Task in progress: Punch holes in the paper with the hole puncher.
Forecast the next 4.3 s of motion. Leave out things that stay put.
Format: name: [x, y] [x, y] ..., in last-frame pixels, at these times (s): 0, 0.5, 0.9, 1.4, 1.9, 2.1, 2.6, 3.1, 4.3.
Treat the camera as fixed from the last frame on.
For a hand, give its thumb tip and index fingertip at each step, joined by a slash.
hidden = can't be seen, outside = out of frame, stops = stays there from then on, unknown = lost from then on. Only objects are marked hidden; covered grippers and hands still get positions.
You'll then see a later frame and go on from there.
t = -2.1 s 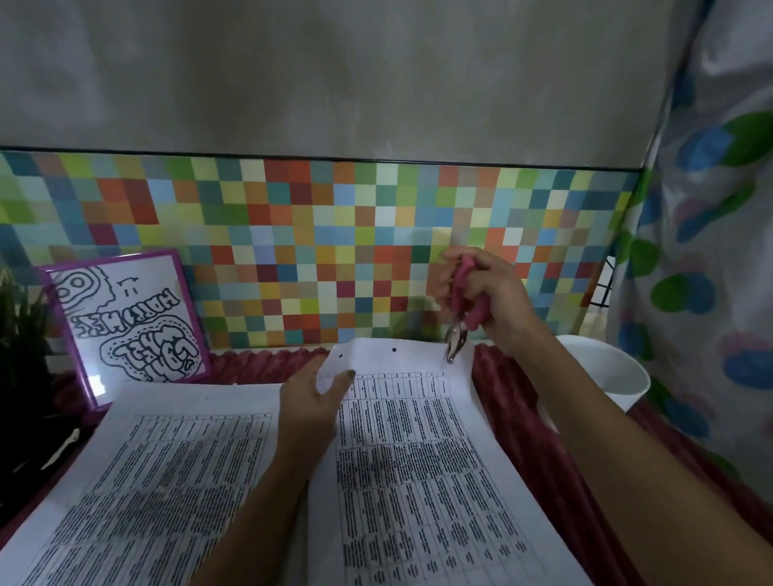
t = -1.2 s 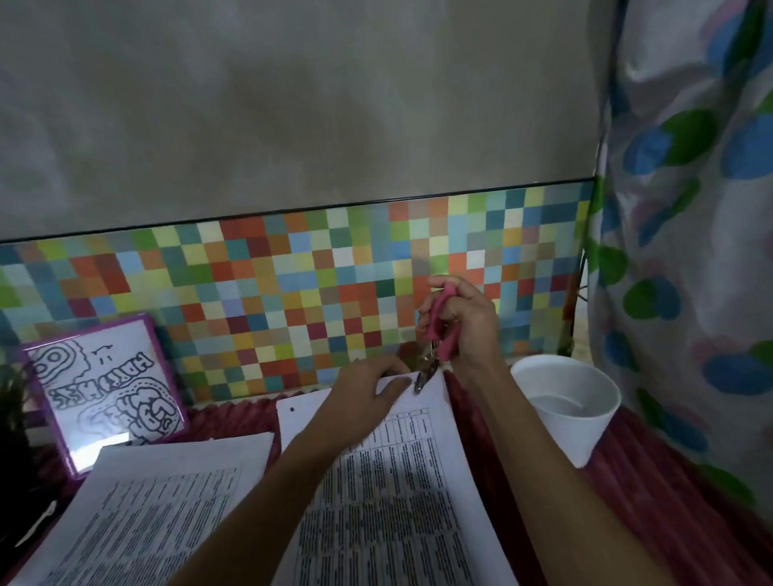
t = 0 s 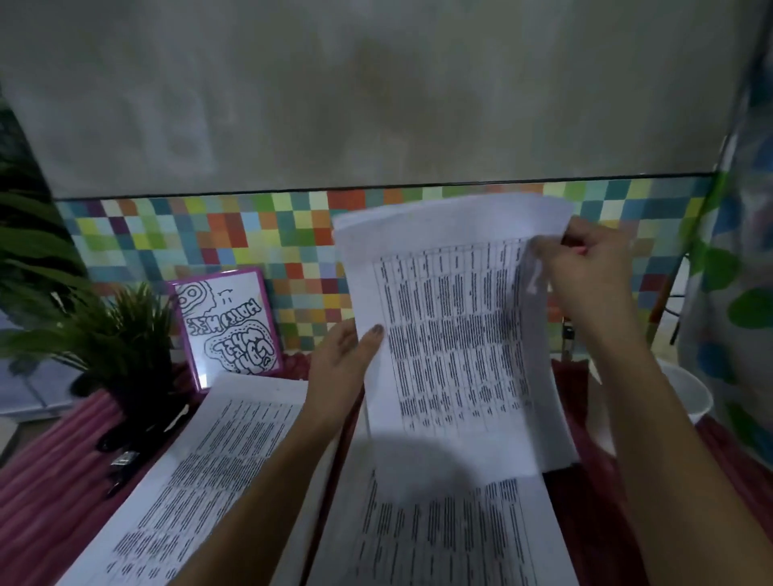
pink-handled hole puncher: [568, 336] [582, 329] [469, 379] [378, 420] hidden hidden hidden [497, 398] [490, 396]
printed paper sheet: [453, 332] [457, 302] [320, 253] [237, 499] [236, 487] [243, 487] [236, 471] stops
printed paper sheet: [441, 532] [441, 532] [441, 532] [441, 532] [441, 532] [441, 532] [441, 532] [441, 532] [421, 460]
left hand: [380, 329]/[375, 324] [390, 356]/[386, 339] [212, 305]/[196, 289] [104, 549]/[115, 522] [100, 536]/[88, 559] [125, 506]/[122, 530] [339, 388]/[341, 385] [405, 392]/[382, 395] [396, 392]/[374, 375]

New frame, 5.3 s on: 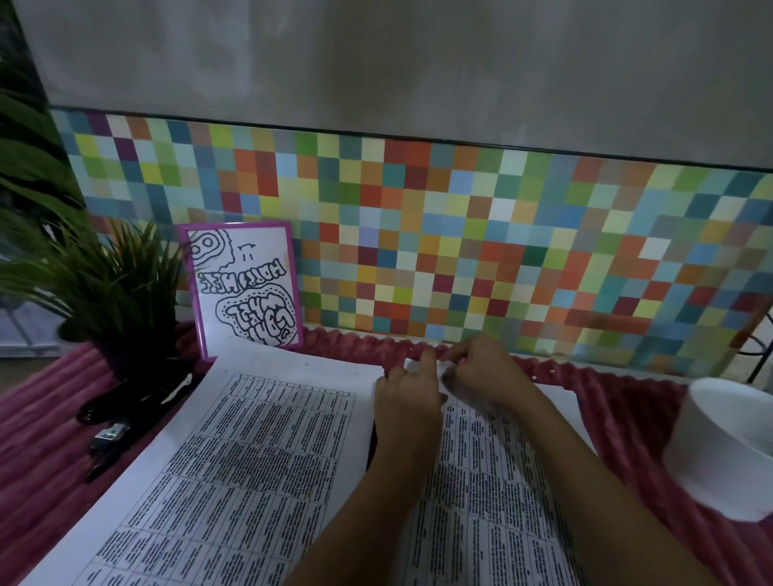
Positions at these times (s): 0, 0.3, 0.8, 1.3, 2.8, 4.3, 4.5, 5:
pink-handled hole puncher: hidden hidden hidden hidden [527, 401] hidden hidden [493, 305]
printed paper sheet: [477, 493] [489, 489] [485, 486] [492, 482] [475, 487] [493, 490] stops
left hand: [449, 421]/[429, 365] [427, 373]/[417, 337] [419, 359]/[423, 353] [421, 357]/[427, 345] [450, 372]/[449, 355] [445, 368]/[447, 357] [447, 366]/[450, 352] [437, 350]/[445, 363]
right hand: [451, 375]/[436, 377] [446, 358]/[449, 352] [439, 348]/[439, 338] [443, 337]/[441, 343] [445, 350]/[452, 344] [442, 344]/[452, 339] [469, 349]/[472, 343] [495, 255]/[491, 252]

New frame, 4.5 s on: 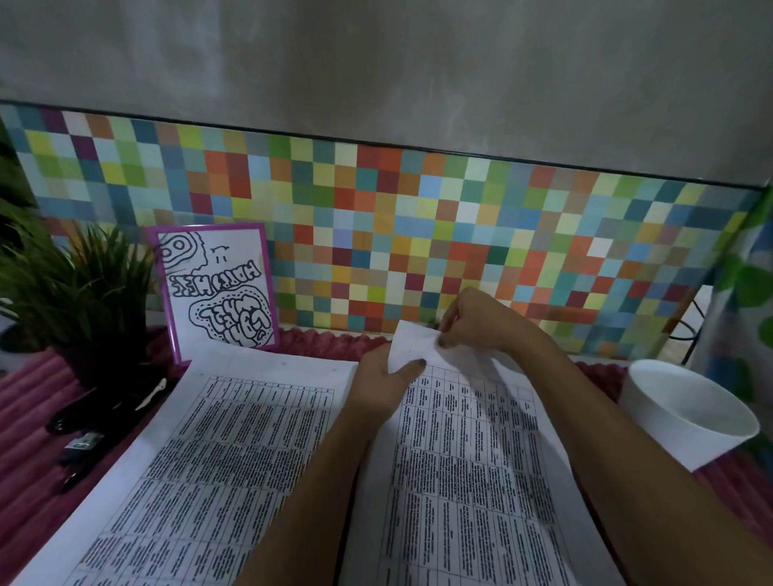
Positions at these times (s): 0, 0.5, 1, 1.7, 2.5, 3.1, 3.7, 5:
pink-handled hole puncher: hidden [462, 301] [444, 289] [436, 294] [493, 308] [499, 312] [511, 323] [548, 323]
left hand: [421, 360]/[423, 346] [411, 345]/[418, 356] [415, 345]/[424, 354] [420, 350]/[428, 355] [411, 345]/[414, 373] [418, 341]/[420, 365] [419, 356]/[421, 340] [419, 356]/[420, 342]
right hand: [440, 342]/[443, 337] [463, 255]/[459, 252] [457, 242]/[448, 245] [442, 238]/[433, 251] [497, 258]/[487, 263] [507, 264]/[499, 269] [510, 279]/[487, 268] [549, 288]/[522, 276]

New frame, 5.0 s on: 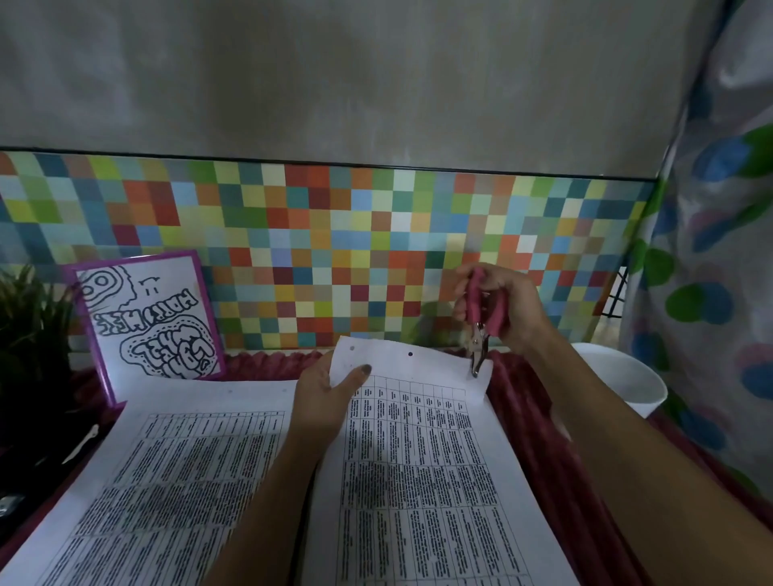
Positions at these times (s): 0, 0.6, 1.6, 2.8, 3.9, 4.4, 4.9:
pink-handled hole puncher: [481, 320] [485, 313] [493, 321] [645, 244] hidden hidden hidden
printed paper sheet: [418, 481] [428, 489] [441, 471] [432, 299] [143, 533] [170, 523] [160, 512]
left hand: [365, 367]/[366, 352] [360, 353]/[318, 309] [455, 349]/[454, 353] [349, 367]/[348, 351] outside unknown
right hand: [478, 288]/[453, 279] [492, 289]/[467, 269] [500, 288]/[489, 267] [552, 134]/[549, 141] [283, 377]/[285, 375] [270, 391]/[278, 394] [357, 326]/[362, 330]

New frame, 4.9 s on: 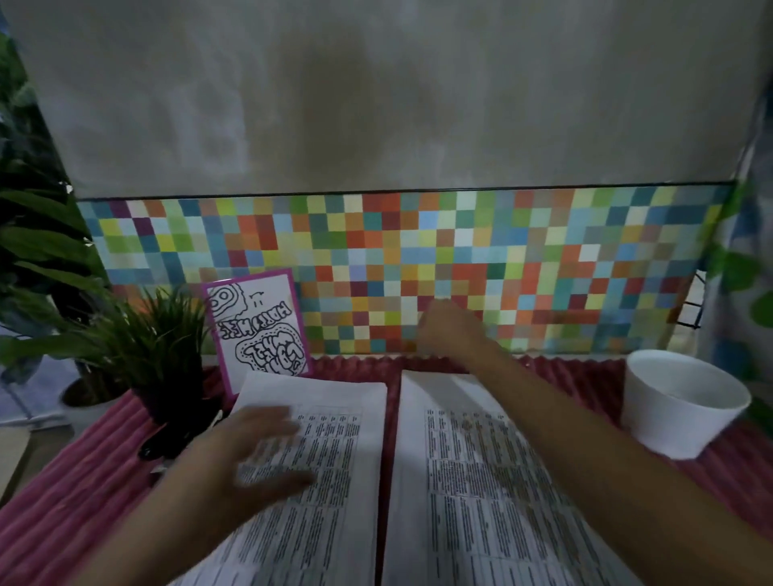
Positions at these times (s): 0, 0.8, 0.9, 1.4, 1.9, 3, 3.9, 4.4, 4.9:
pink-handled hole puncher: hidden hidden hidden [507, 377] [449, 332] [444, 304] [439, 309] [456, 314] [504, 314]
printed paper sheet: [477, 481] [477, 481] [476, 475] [485, 466] [493, 467] [498, 479] [498, 483] [495, 493] [490, 488]
left hand: [325, 467]/[318, 411] [445, 411]/[407, 390] [444, 411]/[410, 391] [419, 384]/[425, 378] [421, 368]/[429, 373] [419, 359]/[430, 370] [420, 360]/[428, 376] [430, 362]/[438, 373] [414, 358]/[420, 384]
right hand: [427, 332]/[432, 336] [437, 398]/[441, 389] [437, 400]/[434, 386] [438, 359]/[445, 361] [429, 336]/[428, 336] [447, 270]/[432, 260] [432, 264]/[420, 264] [449, 261]/[435, 269] [502, 263]/[495, 276]

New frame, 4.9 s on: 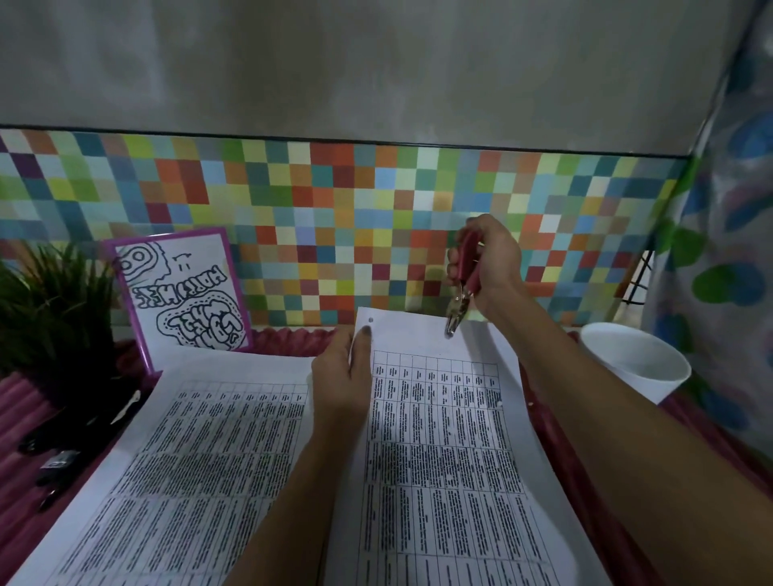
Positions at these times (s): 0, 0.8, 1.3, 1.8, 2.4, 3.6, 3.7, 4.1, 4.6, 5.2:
pink-handled hole puncher: [463, 284] [459, 284] [447, 284] [435, 290] [440, 303] [446, 296] [459, 291] [470, 287] [466, 292] [479, 282]
left hand: [365, 331]/[369, 359] [368, 331]/[371, 358] [394, 343]/[392, 340] [391, 345]/[389, 357] [383, 346]/[370, 376] [392, 339]/[395, 341] [391, 338]/[396, 343] [394, 338]/[399, 343] [393, 340]/[399, 345] [462, 316]/[457, 320]
right hand: [464, 229]/[455, 242] [463, 230]/[455, 245] [443, 229]/[431, 240] [431, 273]/[409, 256] [439, 287]/[423, 268] [434, 260]/[420, 251] [449, 254]/[436, 250] [466, 246]/[453, 248] [459, 246]/[446, 255] [478, 236]/[463, 246]

